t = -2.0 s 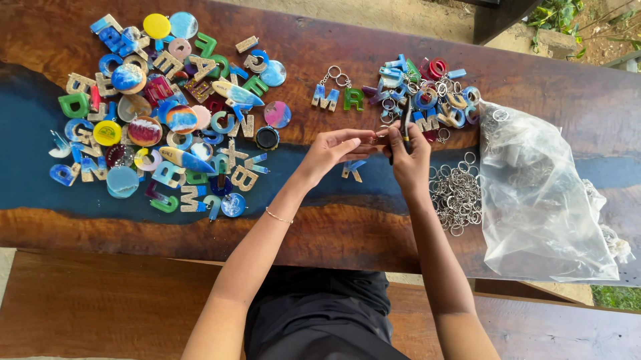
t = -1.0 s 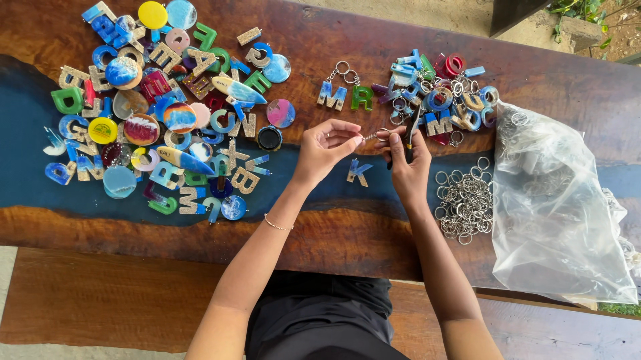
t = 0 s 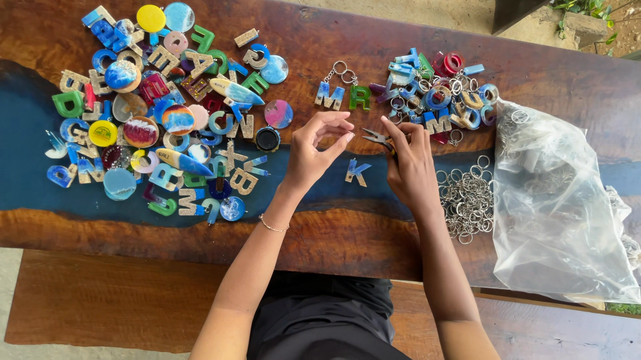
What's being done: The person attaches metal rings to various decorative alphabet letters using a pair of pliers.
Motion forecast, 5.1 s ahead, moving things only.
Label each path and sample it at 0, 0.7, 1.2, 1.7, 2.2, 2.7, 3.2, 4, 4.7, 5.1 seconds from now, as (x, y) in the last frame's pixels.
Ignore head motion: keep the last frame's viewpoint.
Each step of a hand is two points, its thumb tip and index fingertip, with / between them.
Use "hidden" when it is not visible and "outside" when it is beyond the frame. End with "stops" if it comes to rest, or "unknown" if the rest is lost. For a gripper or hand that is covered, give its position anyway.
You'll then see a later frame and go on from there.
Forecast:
metal key ring with chain: (351, 133) (353, 136) (353, 136) (351, 141) (353, 144) (353, 142) (354, 141) (351, 143) (356, 146) (354, 148)
left hand: (351, 135)/(349, 115) (354, 135)/(357, 123) (353, 135)/(354, 129) (351, 138)/(350, 139) (353, 137)/(352, 138) (354, 138)/(352, 138) (355, 138)/(353, 138) (352, 139)/(352, 140) stops
right hand: (387, 146)/(384, 119) (393, 151)/(382, 131) (397, 151)/(385, 140) (393, 157)/(382, 144) (378, 154)/(380, 147) (374, 156)/(378, 149) (370, 155)/(381, 152) (370, 159)/(374, 143) (378, 155)/(383, 151) (374, 151)/(383, 148)

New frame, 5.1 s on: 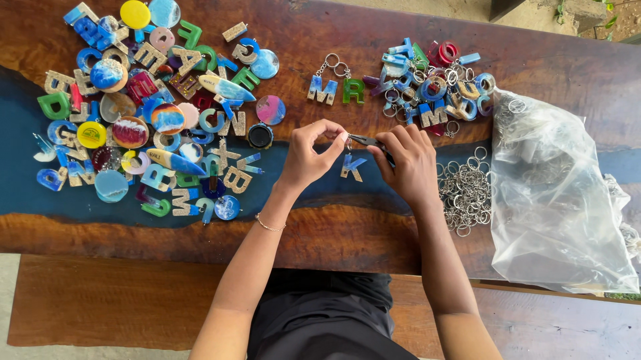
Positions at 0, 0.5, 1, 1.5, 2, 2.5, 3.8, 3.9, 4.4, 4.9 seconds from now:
black-handled pliers: (372, 143) (371, 145) (360, 160) (384, 151) (386, 152) (379, 153) (381, 148) (387, 145) (398, 136) (388, 133)
blue and gold letter K: (352, 168) (352, 168) (350, 169) (365, 151) (372, 147) (367, 145) (363, 141) (365, 136) (352, 145) (352, 148)
metal key ring with chain: (348, 143) (346, 134) (339, 131) (349, 145) hidden hidden hidden hidden hidden hidden
left hand: (348, 137)/(347, 138) (343, 131)/(345, 134) (337, 125)/(338, 128) (348, 137)/(345, 138) (352, 140)/(350, 141) (352, 140)/(350, 140) (351, 136)/(350, 134) (348, 132)/(350, 132) stops
right hand: (368, 146)/(378, 142) (355, 157)/(372, 146) (351, 180)/(352, 152) (358, 163)/(370, 144) (363, 152)/(372, 141) (365, 148)/(370, 139) (366, 149)/(369, 143) (370, 146)/(378, 127) (404, 131)/(380, 138) (387, 138)/(368, 138)

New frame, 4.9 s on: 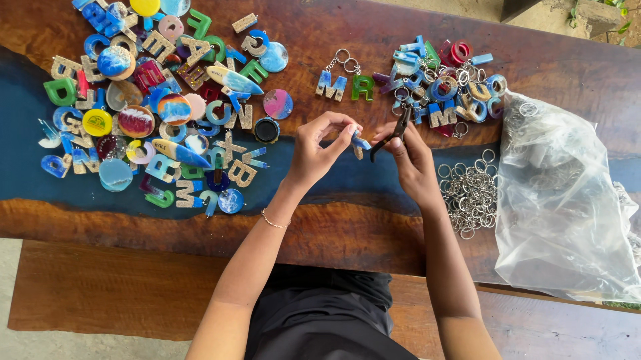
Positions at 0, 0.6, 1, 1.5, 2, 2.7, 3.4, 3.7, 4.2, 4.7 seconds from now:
black-handled pliers: (398, 131) (393, 127) (389, 135) (381, 137) stops
blue and gold letter K: (360, 145) (357, 144) (355, 143) (353, 141) (349, 141) (347, 141) (347, 141) (347, 141) (350, 142) (354, 143)
right hand: (396, 136)/(376, 135) (388, 148)/(384, 125) (395, 133)/(387, 146) (380, 148)/(383, 152) (383, 146)/(384, 146) (381, 144)/(384, 145) (380, 147)/(392, 130) (378, 147)/(380, 128) (378, 143)/(379, 128) (384, 145)/(382, 126)

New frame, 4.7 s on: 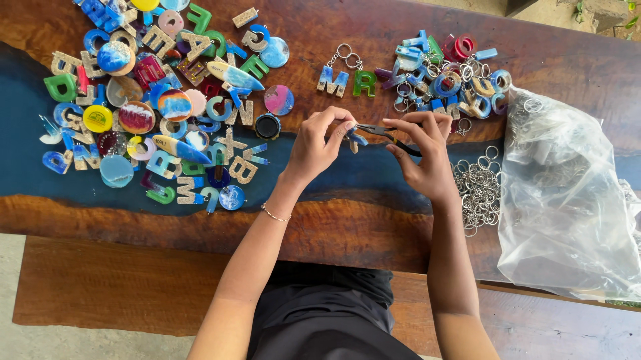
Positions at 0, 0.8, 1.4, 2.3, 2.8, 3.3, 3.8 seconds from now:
black-handled pliers: (386, 133) (396, 122) (406, 122) (379, 132) (382, 129) (410, 168) (467, 190)
blue and gold letter K: (356, 139) (352, 113) (353, 101) stops
metal key ring with chain: hidden (347, 125) (346, 110) stops
blue and gold letter M: (239, 112) (239, 112) (239, 112) (239, 112) (260, 127) (302, 138) (369, 160)
round black pendant: (266, 126) (266, 126) (266, 126) (266, 126) (290, 135) stops
left hand: (352, 122)/(353, 124) (338, 104)/(340, 104) (297, 109)/(290, 115) (221, 129)/(210, 97) (255, 133)/(251, 115) (292, 142)/(297, 141) (363, 153)/(362, 153)
right hand: (386, 142)/(385, 122) (395, 131)/(398, 114) (406, 128)/(417, 122) (378, 136)/(390, 136) (381, 135)/(389, 133) (394, 170)/(385, 172) (440, 194)/(466, 191)

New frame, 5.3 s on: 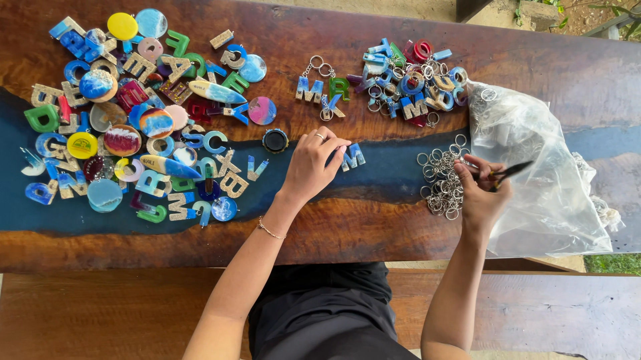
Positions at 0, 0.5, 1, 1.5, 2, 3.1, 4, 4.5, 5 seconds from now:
black-handled pliers: (501, 175) (488, 166) (459, 154) (474, 150) (404, 114) (416, 116) (368, 135) (362, 136) (362, 137)
metal key ring with chain: (463, 163) (435, 170) (413, 151) (408, 153) (355, 129) (357, 132) (327, 128) (333, 135) (334, 134)
left hand: (344, 147)/(346, 148) (343, 147)/(345, 148) (343, 147)/(345, 149) (355, 153)/(364, 143) (353, 146)/(351, 127) (343, 135)/(332, 114) (331, 130)/(318, 108) (335, 131)/(324, 111) (336, 132)/(326, 113)
right hand: (457, 164)/(480, 177) (443, 162)/(463, 172) (425, 148)/(440, 163) (420, 146)/(441, 161) (361, 122)/(381, 129) (369, 125)/(391, 134) (360, 136)/(363, 128) (365, 145)/(371, 131) (364, 146)/(373, 134)

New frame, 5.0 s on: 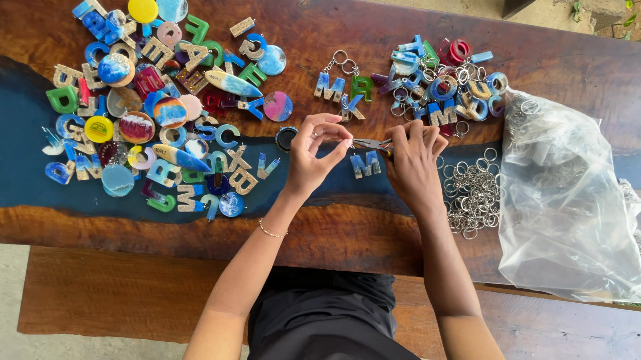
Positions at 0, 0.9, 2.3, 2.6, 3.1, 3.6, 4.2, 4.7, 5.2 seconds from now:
black-handled pliers: (380, 145) (380, 147) (395, 150) (430, 154) (420, 148) (388, 137) (383, 128) (372, 138) (372, 136)
blue and gold letter M: (366, 164) (366, 164) (368, 168) (375, 148) (371, 149) (353, 147) (348, 145) (344, 140) (343, 140)
left hand: (351, 141)/(342, 119) (349, 142)/(332, 130) (342, 135)/(315, 134) (348, 139)/(328, 140) (349, 143)/(328, 144) (343, 137)/(317, 132) (338, 136)/(314, 130) stops
right hand: (381, 154)/(392, 144) (390, 144)/(404, 148) (360, 175)/(383, 165) (368, 153)/(404, 161) (362, 152)/(396, 160) (379, 139)/(383, 158) (392, 137)/(386, 160) (374, 145)/(379, 146) (374, 141)/(377, 143)

